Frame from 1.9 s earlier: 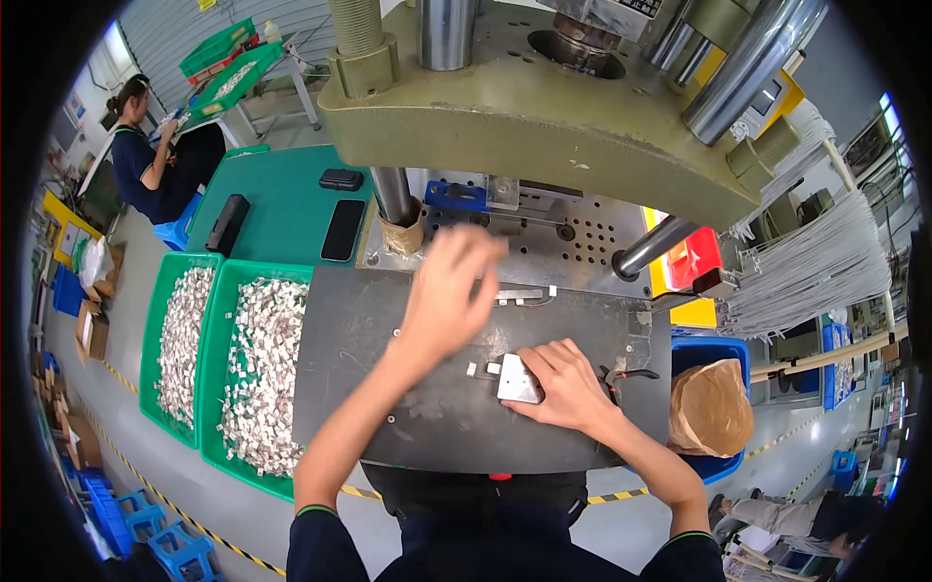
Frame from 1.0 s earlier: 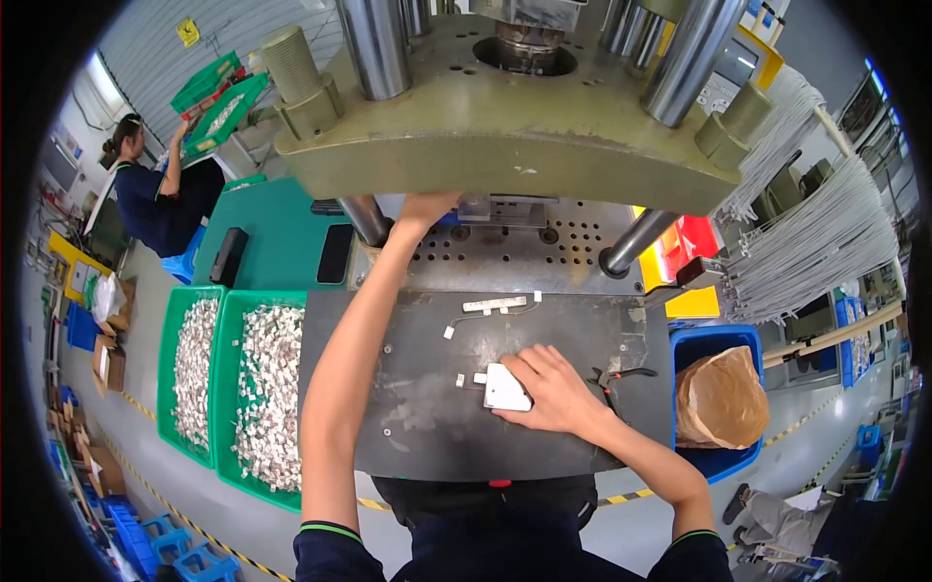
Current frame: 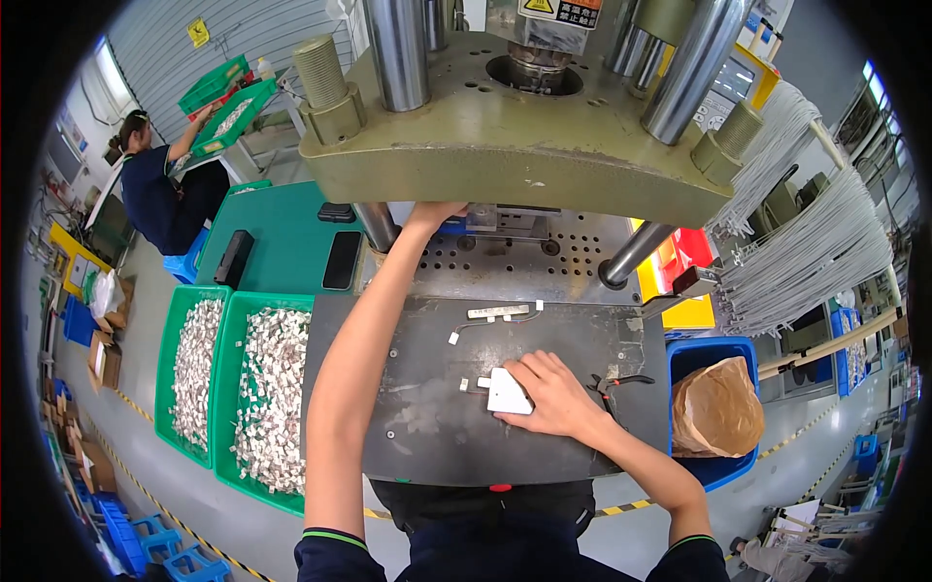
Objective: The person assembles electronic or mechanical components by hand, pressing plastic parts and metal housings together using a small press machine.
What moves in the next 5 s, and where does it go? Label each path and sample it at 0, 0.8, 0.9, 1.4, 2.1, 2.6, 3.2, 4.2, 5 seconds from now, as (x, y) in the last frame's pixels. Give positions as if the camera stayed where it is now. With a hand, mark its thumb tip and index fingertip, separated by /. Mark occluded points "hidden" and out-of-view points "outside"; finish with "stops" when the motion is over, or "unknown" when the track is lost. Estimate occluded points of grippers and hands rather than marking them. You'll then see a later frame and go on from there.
square metal mold top block: (510, 391) (510, 393) (508, 394) (512, 389) (514, 410) (576, 327) stops
metal bar with wired white connectors: (484, 383) (484, 383) (484, 383) (493, 379) (506, 374) (503, 375) (499, 425) stops
metal bar with wired white connectors: (498, 311) (498, 311) (498, 311) (498, 311) (498, 311) (498, 311) (498, 311) (499, 371) (499, 372)
left hand: (475, 185)/(469, 183) (476, 179)/(471, 174) (473, 180)/(466, 169) (476, 414)/(491, 373) (487, 415)/(494, 363) (473, 393)/(476, 367) (468, 438)/(476, 424) (481, 395)/(490, 377) (471, 387)/(489, 366)
right hand: (501, 414)/(505, 369) (501, 415)/(506, 370) (500, 417)/(504, 371) (508, 414)/(506, 365) (526, 427)/(520, 378) (555, 369)/(558, 341) (534, 434)/(526, 422) (524, 389)/(514, 372) (525, 387)/(512, 356)

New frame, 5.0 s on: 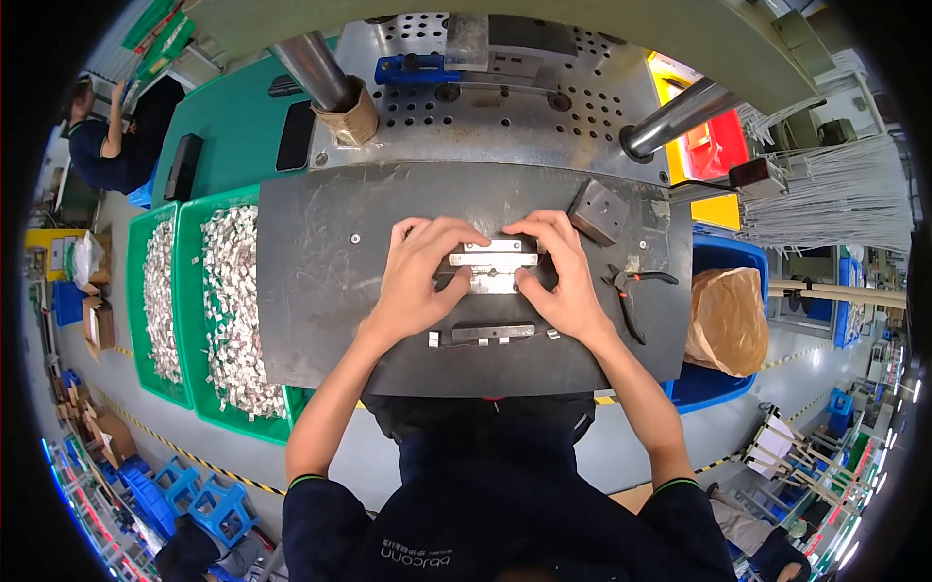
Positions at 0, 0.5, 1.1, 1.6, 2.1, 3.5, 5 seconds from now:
square metal mold top block: (600, 212) (600, 212) (600, 212) (600, 212) (600, 212) (591, 298) (503, 384)
black and orange cutting pliers: (626, 285) (626, 285) (626, 285) (626, 285) (626, 285) (623, 328) (629, 274)
left hand: (457, 274)/(479, 248) (458, 265)/(472, 243) (455, 285)/(471, 259) (468, 290)/(479, 266) (471, 273)/(478, 253) (589, 317)/(587, 254) (489, 403)/(499, 359)
right hand: (524, 274)/(508, 235) (517, 267)/(504, 245) (516, 289)/(500, 265) (507, 292)/(498, 270) (500, 278)/(495, 259) (611, 341)/(599, 354) (518, 404)/(508, 376)

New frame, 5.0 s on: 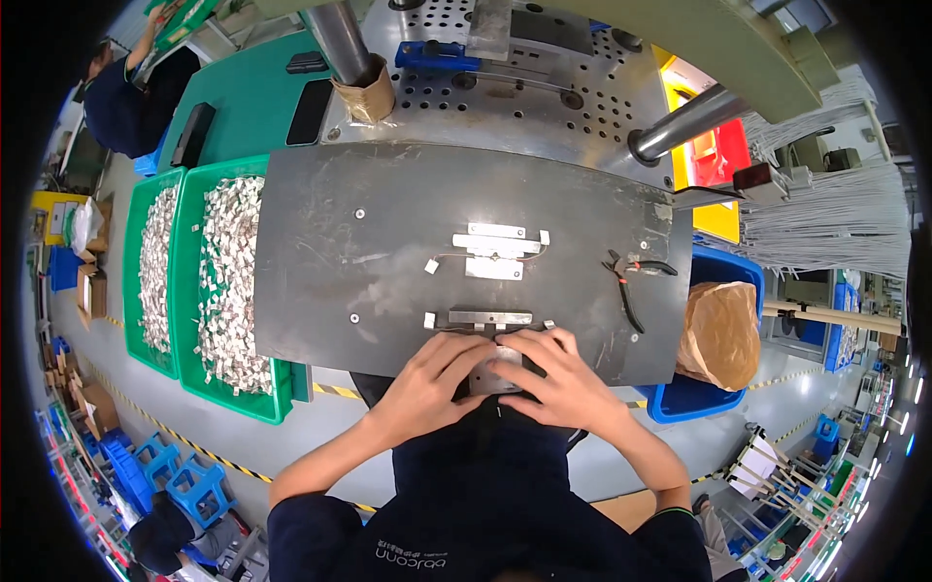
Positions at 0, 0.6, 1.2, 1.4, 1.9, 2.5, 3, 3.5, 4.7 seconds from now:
square metal mold top block: (497, 372) (503, 257) (514, 223) (560, 66) (545, 66) hidden hidden hidden hidden
grooved metal mold base plate: (495, 253) (489, 283) (509, 253) (556, 92) (543, 81) hidden hidden hidden hidden
metal bar with wired white connectors: (495, 244) (460, 246) (465, 233) (516, 67) hidden hidden hidden hidden hidden
left hand: (480, 394)/(494, 347) (487, 286)/(506, 221) (491, 254)/(513, 201) (544, 99)/(540, 46) (504, 80)/(509, 66) (468, 203)/(475, 199) (464, 222)/(473, 206) (380, 397)/(375, 394) (353, 396)/(357, 391)
right hand: (509, 396)/(501, 366) (516, 295)/(508, 256) (521, 262)/(537, 215) (560, 113)/(581, 69) (563, 60)/(575, 41) (558, 32)/(561, 25) (556, 49)/(580, 22) (584, 421)/(587, 422) (399, 475)/(388, 469)

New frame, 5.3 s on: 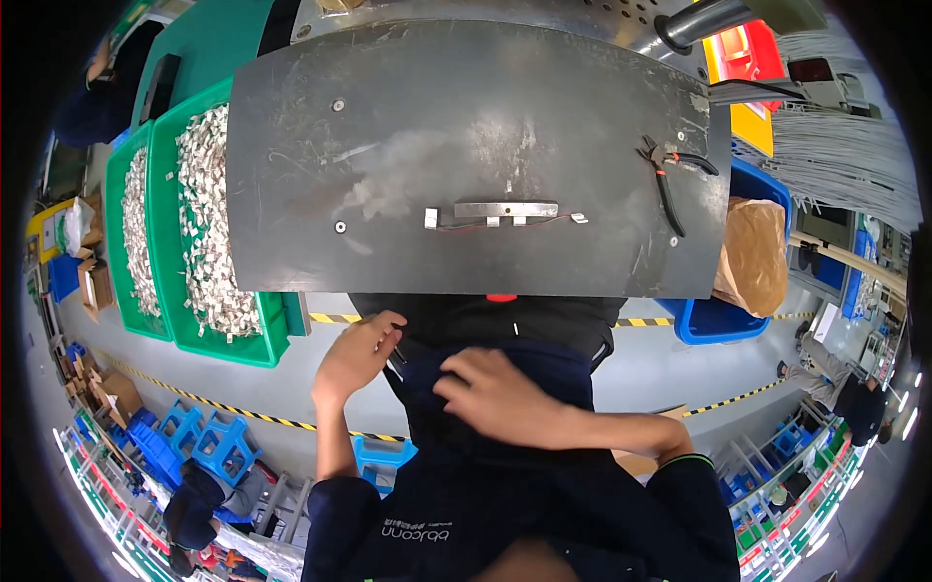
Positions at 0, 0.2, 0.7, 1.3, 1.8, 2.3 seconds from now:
left hand: (397, 336)/(399, 322) (401, 334)/(406, 324) (398, 330)/(401, 316) (526, 395)/(534, 377) (574, 440)/(579, 427) (582, 392)/(578, 384)
right hand: (453, 410)/(446, 390) (506, 358)/(508, 335) (465, 377)/(447, 354) (629, 393)/(634, 379) (625, 373)/(625, 359) (586, 408)/(587, 413)

